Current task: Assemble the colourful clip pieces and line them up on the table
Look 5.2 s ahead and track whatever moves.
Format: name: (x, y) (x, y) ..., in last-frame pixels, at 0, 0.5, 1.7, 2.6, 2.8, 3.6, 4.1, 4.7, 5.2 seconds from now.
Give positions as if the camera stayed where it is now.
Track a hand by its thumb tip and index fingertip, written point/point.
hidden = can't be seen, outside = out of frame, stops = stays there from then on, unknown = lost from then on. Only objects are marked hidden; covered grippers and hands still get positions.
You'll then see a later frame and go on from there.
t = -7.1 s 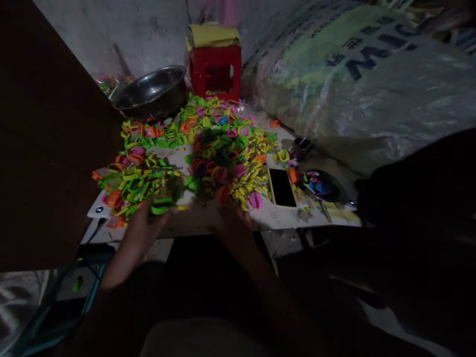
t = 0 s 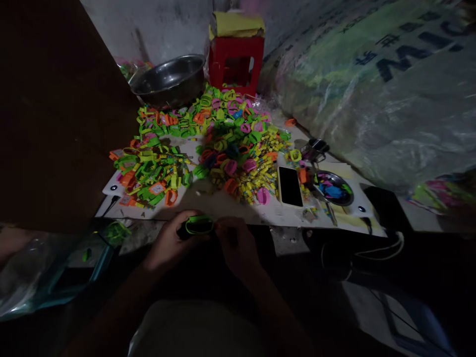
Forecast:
green plastic clip: (199, 225) (201, 224) (170, 203) hidden hidden hidden hidden hidden hidden
green plastic clip: hidden hidden hidden hidden (200, 171) (207, 214) (206, 218) (206, 227) (177, 198)
small yellow pin: (216, 225) (219, 224) (190, 205) hidden hidden hidden hidden hidden hidden
small yellow pin: hidden hidden hidden hidden hidden (225, 224) (225, 221) (223, 230) (195, 199)
left hand: (206, 234)/(202, 217) (211, 234)/(205, 216) (180, 207)/(174, 194) (204, 172)/(199, 169) (203, 176)/(201, 178) (212, 222)/(210, 204) (213, 226)/(209, 210) (212, 232)/(210, 219) (186, 201)/(183, 192)
right hand: (220, 229)/(221, 228) (222, 229)/(222, 229) (215, 221)/(220, 205) (220, 212)/(216, 209) (223, 213)/(221, 211) (223, 230)/(227, 228) (230, 225)/(223, 219) (220, 234)/(220, 231) (205, 213)/(212, 198)

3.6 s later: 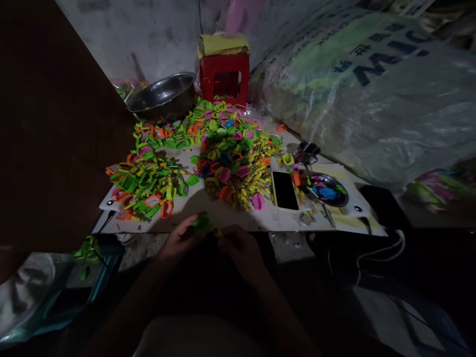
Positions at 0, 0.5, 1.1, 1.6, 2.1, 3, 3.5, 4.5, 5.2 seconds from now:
green plastic clip: (201, 224) (200, 228) (201, 237) (171, 209) hidden hidden hidden hidden hidden
green plastic clip: (193, 180) (193, 180) (193, 180) (193, 180) (193, 180) (192, 184) (190, 222) (186, 231) (159, 212)
small yellow pin: (219, 233) (219, 230) (219, 239) (189, 210) hidden hidden hidden hidden hidden
small yellow pin: hidden hidden hidden hidden hidden (220, 209) (212, 226) (204, 230) (180, 212)
left hand: (205, 232)/(205, 213) (206, 236)/(203, 220) (207, 242)/(205, 229) (180, 212)/(177, 203) (168, 169)/(165, 156) (198, 185)/(193, 186) (198, 228)/(195, 212) (195, 237)/(195, 221) (168, 216)/(166, 206)
right hand: (217, 239)/(222, 238) (224, 234)/(217, 228) (215, 244)/(215, 240) (201, 223)/(207, 207) (207, 208)/(203, 208) (219, 210)/(215, 208) (212, 224)/(211, 219) (209, 234)/(205, 239) (202, 230)/(208, 215)

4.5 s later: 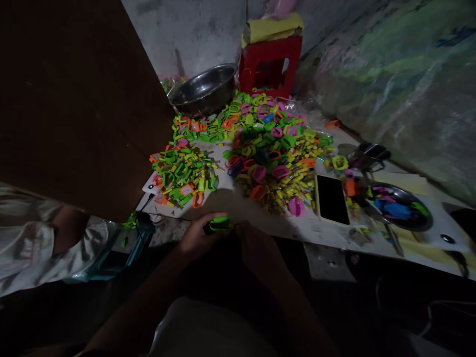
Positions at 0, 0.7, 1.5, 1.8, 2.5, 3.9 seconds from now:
green plastic clip: (219, 224) (196, 202) hidden hidden hidden hidden
blue plastic clip: (235, 170) (235, 170) (235, 170) (235, 177) (230, 213) (222, 235)
small yellow pin: (235, 226) (214, 205) hidden hidden hidden hidden
left hand: (227, 232)/(227, 216) (203, 206)/(200, 196) (234, 171)/(235, 168) (238, 182)/(234, 182) (239, 226)/(232, 205) (233, 241)/(226, 240)
right hand: (241, 232)/(236, 235) (232, 226)/(239, 212) (239, 203)/(240, 200) (251, 204)/(247, 195) (255, 226)/(248, 224) (231, 249)/(234, 249)

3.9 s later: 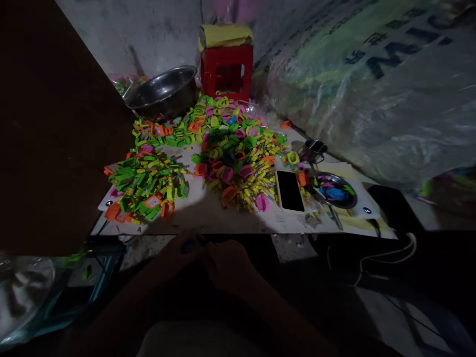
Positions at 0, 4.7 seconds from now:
right hand: (203, 258)/(207, 256) (275, 182)/(301, 184)

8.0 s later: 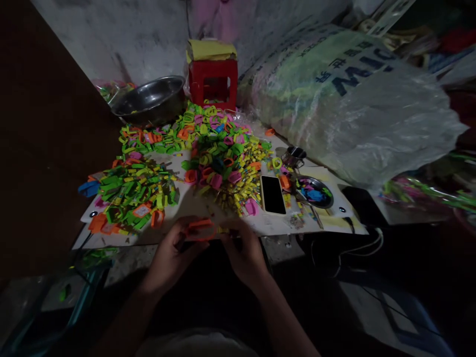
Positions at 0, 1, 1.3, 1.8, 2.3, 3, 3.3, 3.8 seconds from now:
orange plastic clip: (199, 230) (199, 241) (200, 243) (127, 194) (91, 173) stops
yellow-green plastic clip: hidden hidden hidden hidden hidden (197, 190) (197, 199) (190, 208)
small yellow pin: (224, 231) (220, 242) (220, 245) (148, 187) hidden hidden hidden hidden
left hand: (206, 240)/(199, 219) (208, 252)/(200, 229) (207, 251)/(200, 233) (141, 195)/(123, 185) (137, 174)/(132, 164) (194, 191)/(196, 189) (197, 205)/(191, 199) (198, 215)/(194, 203)
right hand: (224, 232)/(220, 226) (223, 244)/(217, 244) (217, 248)/(215, 250) (205, 223)/(204, 210) (211, 220)/(208, 214) (214, 216)/(213, 212) (210, 220)/(208, 214) (210, 233)/(208, 226)

